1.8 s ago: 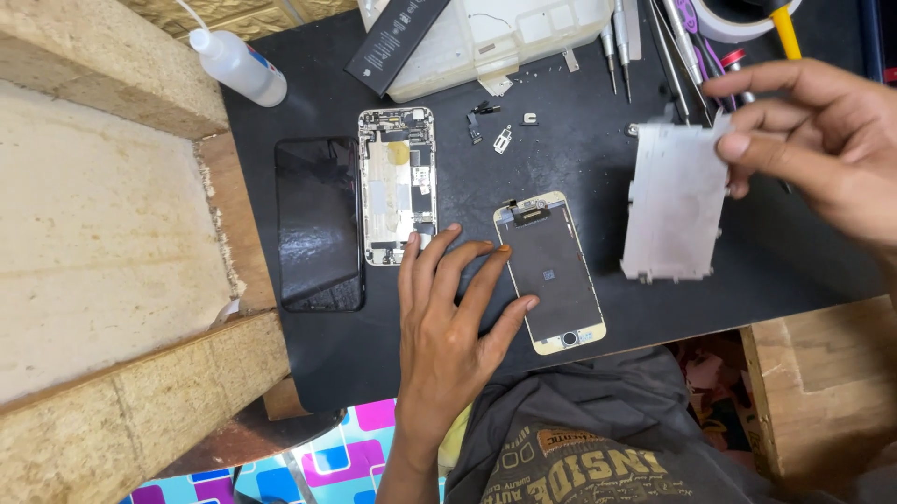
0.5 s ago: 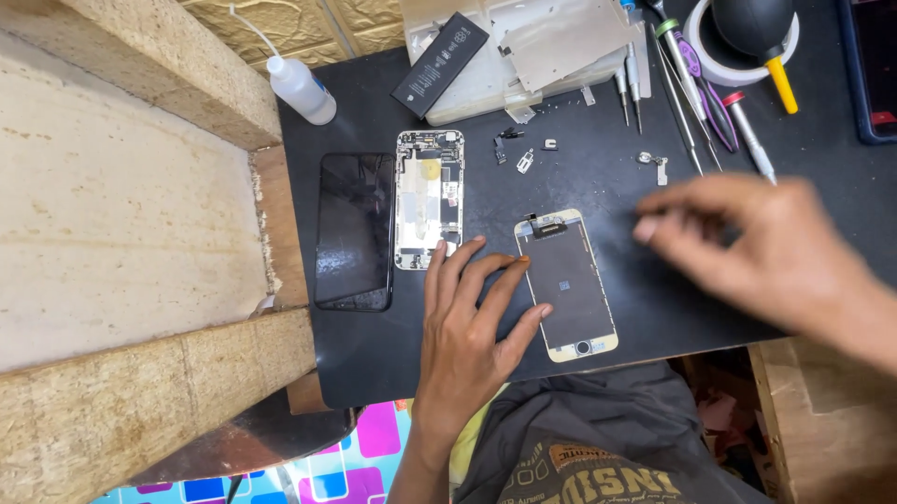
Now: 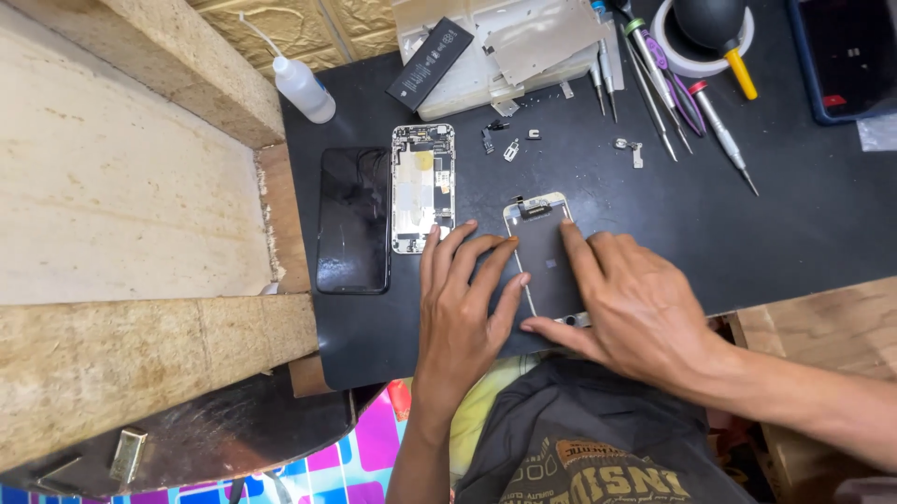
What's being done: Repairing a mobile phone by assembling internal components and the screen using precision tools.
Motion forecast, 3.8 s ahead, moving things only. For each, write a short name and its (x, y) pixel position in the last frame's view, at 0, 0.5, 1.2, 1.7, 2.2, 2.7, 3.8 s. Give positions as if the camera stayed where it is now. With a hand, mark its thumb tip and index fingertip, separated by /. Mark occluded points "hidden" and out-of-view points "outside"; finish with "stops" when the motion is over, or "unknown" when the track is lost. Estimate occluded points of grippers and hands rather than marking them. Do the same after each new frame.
white-framed phone screen assembly: (549, 262) (545, 263) (667, 59) (594, 87) (565, 143) (547, 189) (534, 179)
left hand: (525, 277)/(514, 242) (504, 278)/(500, 242) (497, 270)/(495, 240) (502, 270)/(497, 243) (520, 201)/(452, 116) (551, 220)/(479, 106) (494, 187)/(479, 136)
right hand: (527, 316)/(577, 218) (573, 314)/(575, 216) (762, 80)/(701, 58) (682, 83)/(600, 79) (640, 137)/(567, 143) (590, 248)/(608, 164) (584, 222)/(606, 159)

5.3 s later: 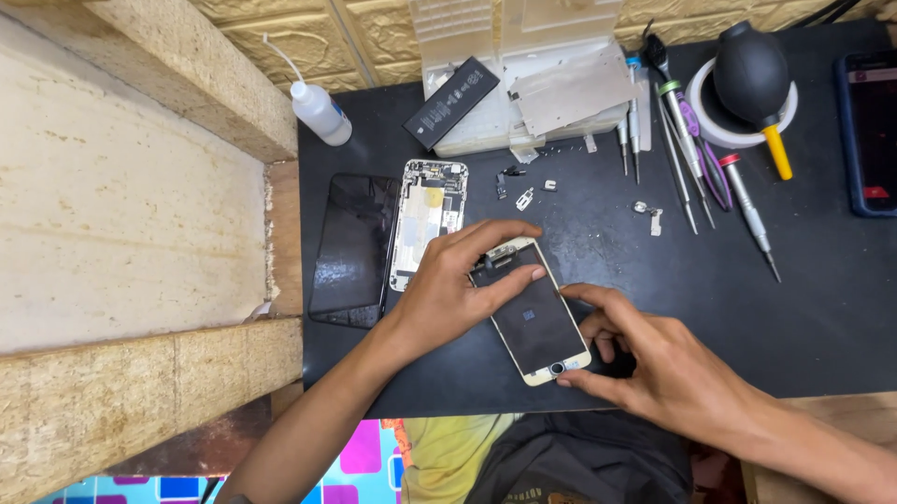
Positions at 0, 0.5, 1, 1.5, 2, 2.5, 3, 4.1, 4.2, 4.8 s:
white-framed phone screen assembly: (528, 309) (526, 312) (529, 310) (547, 304) (537, 309) (541, 314) (541, 312) (547, 305) (548, 305) (535, 307)
black air blower with yellow nozzle: (753, 78) (753, 78) (753, 78) (753, 78) (818, 44) (619, 246) (640, 226) (752, 78) stops
purple and black toothbrush: (692, 123) (692, 123) (692, 123) (692, 123) (692, 123) (692, 123) (692, 123) (692, 123) (702, 110) (647, 249)
left hand: (536, 277)/(535, 237) (521, 279)/(528, 223) (506, 268)/(526, 210) (538, 277)/(545, 208) (525, 274)/(535, 204) (529, 282)/(541, 216) (529, 281)/(542, 215) (532, 270)/(548, 221) (532, 271)/(549, 219) (524, 276)/(535, 214)
right hand: (570, 389)/(561, 288) (567, 387)/(568, 296) (567, 368)/(572, 291) (777, 115)/(825, 50) (812, 60)/(801, 46) (593, 262)/(586, 211) (613, 204)/(631, 203) (705, 149)/(743, 152) (697, 150)/(736, 162) (697, 285)/(662, 234)

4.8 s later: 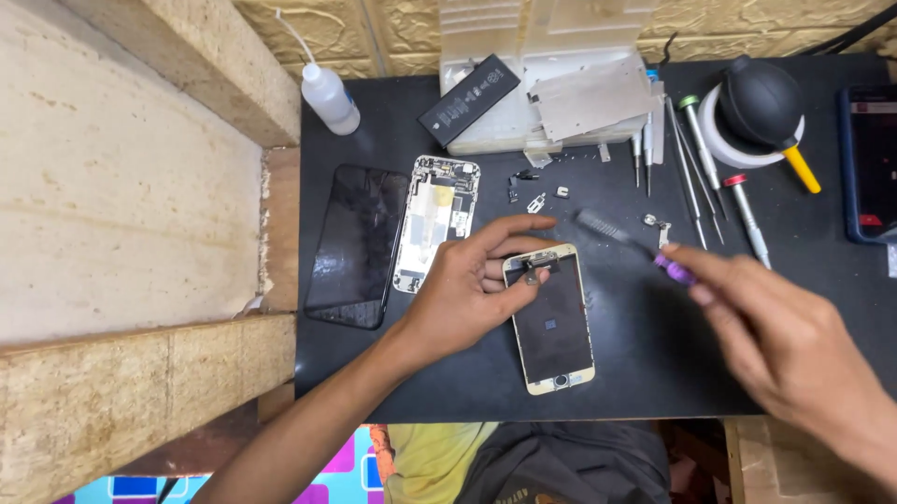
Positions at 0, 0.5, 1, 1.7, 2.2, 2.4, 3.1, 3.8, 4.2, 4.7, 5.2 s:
purple and black toothbrush: (673, 267) (628, 291) (621, 300) (628, 293) (629, 295) (628, 295) (629, 294) (625, 298) (627, 300) (633, 294) (617, 303)
right hand: (707, 303)/(674, 251) (698, 318)/(648, 274) (684, 335)/(637, 290) (693, 321)/(648, 281) (688, 326)/(645, 281) (688, 328)/(643, 284) (687, 330)/(643, 286) (683, 330)/(642, 286) (695, 335)/(644, 289) (699, 327)/(656, 285) (673, 340)/(632, 293)

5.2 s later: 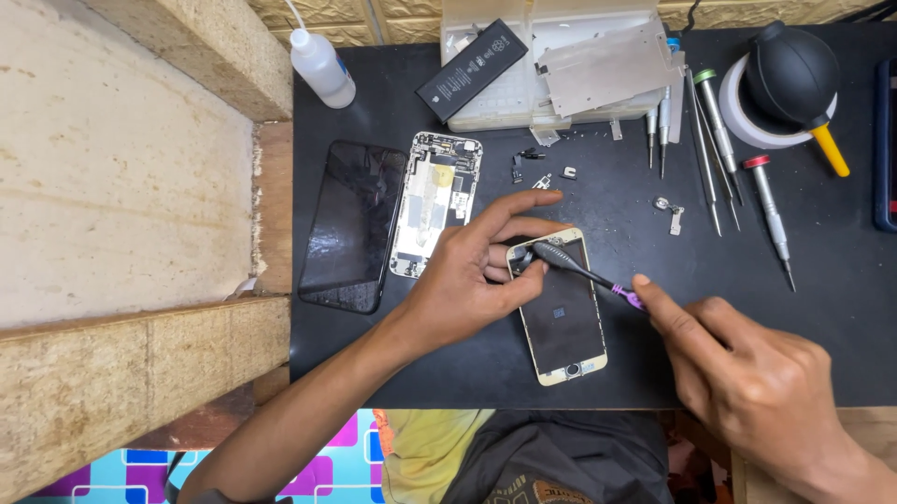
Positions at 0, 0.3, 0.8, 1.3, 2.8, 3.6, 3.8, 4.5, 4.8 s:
purple and black toothbrush: (631, 297) (644, 297) (632, 297) (639, 292) (648, 293) (650, 291) (648, 293) (659, 286) (647, 298)
right hand: (683, 331)/(642, 282) (703, 329)/(660, 282) (689, 328)/(645, 280) (697, 323)/(653, 278) (707, 330)/(666, 279) (709, 325)/(665, 278) (711, 325)/(667, 282) (722, 322)/(677, 272) (709, 330)/(661, 285)

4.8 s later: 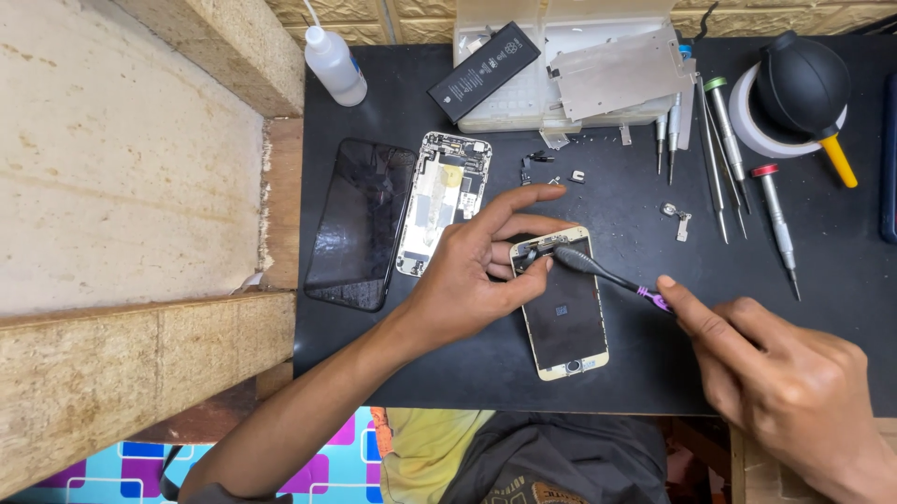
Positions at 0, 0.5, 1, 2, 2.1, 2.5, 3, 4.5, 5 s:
silver metal shield plate: (618, 74) (618, 74) (618, 74) (618, 74) (618, 74) (618, 74) (618, 74) (602, 83) (638, 123)
white-framed phone screen assembly: (559, 304) (559, 305) (562, 304) (580, 297) (586, 297) (583, 305) (575, 306) (562, 335) (562, 335)
purple and black toothbrush: (655, 298) (661, 290) (639, 298) (834, 138) (798, 136) (772, 115) (742, 154) stops
left hand: (542, 272)/(559, 191) (542, 272)/(557, 190) (544, 275)/(561, 192) (553, 269)/(569, 191) (556, 266)/(572, 191) (554, 268)/(571, 197) (550, 264)/(573, 218) (543, 258)/(559, 219) (552, 259)/(547, 194)
right hand: (715, 333)/(668, 287) (720, 325)/(676, 278) (695, 334)/(652, 282) (832, 207)/(817, 167) (806, 186)/(790, 160) (772, 169)/(761, 136) (588, 420)/(602, 381) (628, 130)/(605, 26) (632, 167)/(626, 51)

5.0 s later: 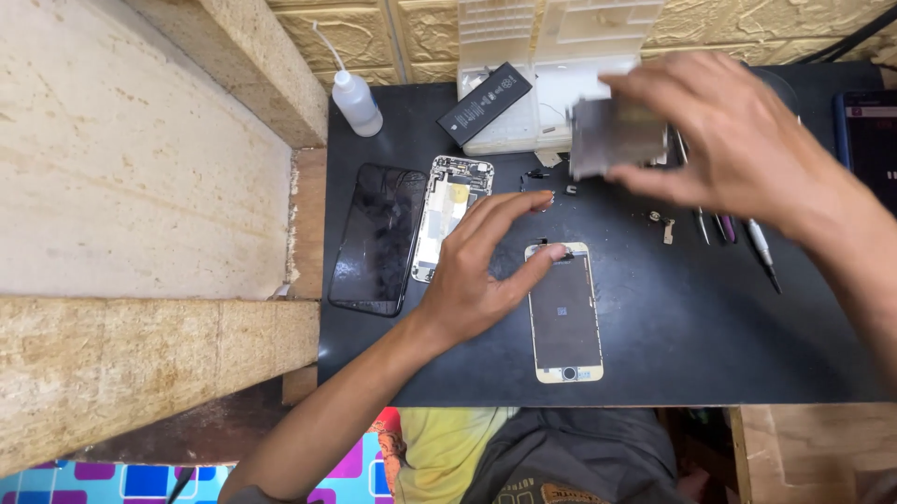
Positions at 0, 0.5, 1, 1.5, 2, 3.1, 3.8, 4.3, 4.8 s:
silver metal shield plate: (624, 136) (604, 214) (616, 235) (622, 245) (586, 229) (577, 324) (581, 330) (578, 319) (575, 318)
left hand: (555, 256)/(547, 198) (549, 261)/(542, 230) (572, 286)/(572, 263) (575, 296)/(575, 255) (558, 277)/(553, 236) (546, 249)/(549, 232) (552, 252)/(542, 244) (540, 256)/(547, 250) (542, 257)/(546, 251)
right hand: (622, 174)/(608, 75) (641, 244)/(702, 136) (671, 226)/(717, 144) (649, 225)/(694, 136) (619, 308)/(640, 217) (610, 364)/(610, 359) (615, 363)/(612, 359) (613, 349)/(611, 346) (614, 358)/(608, 346)

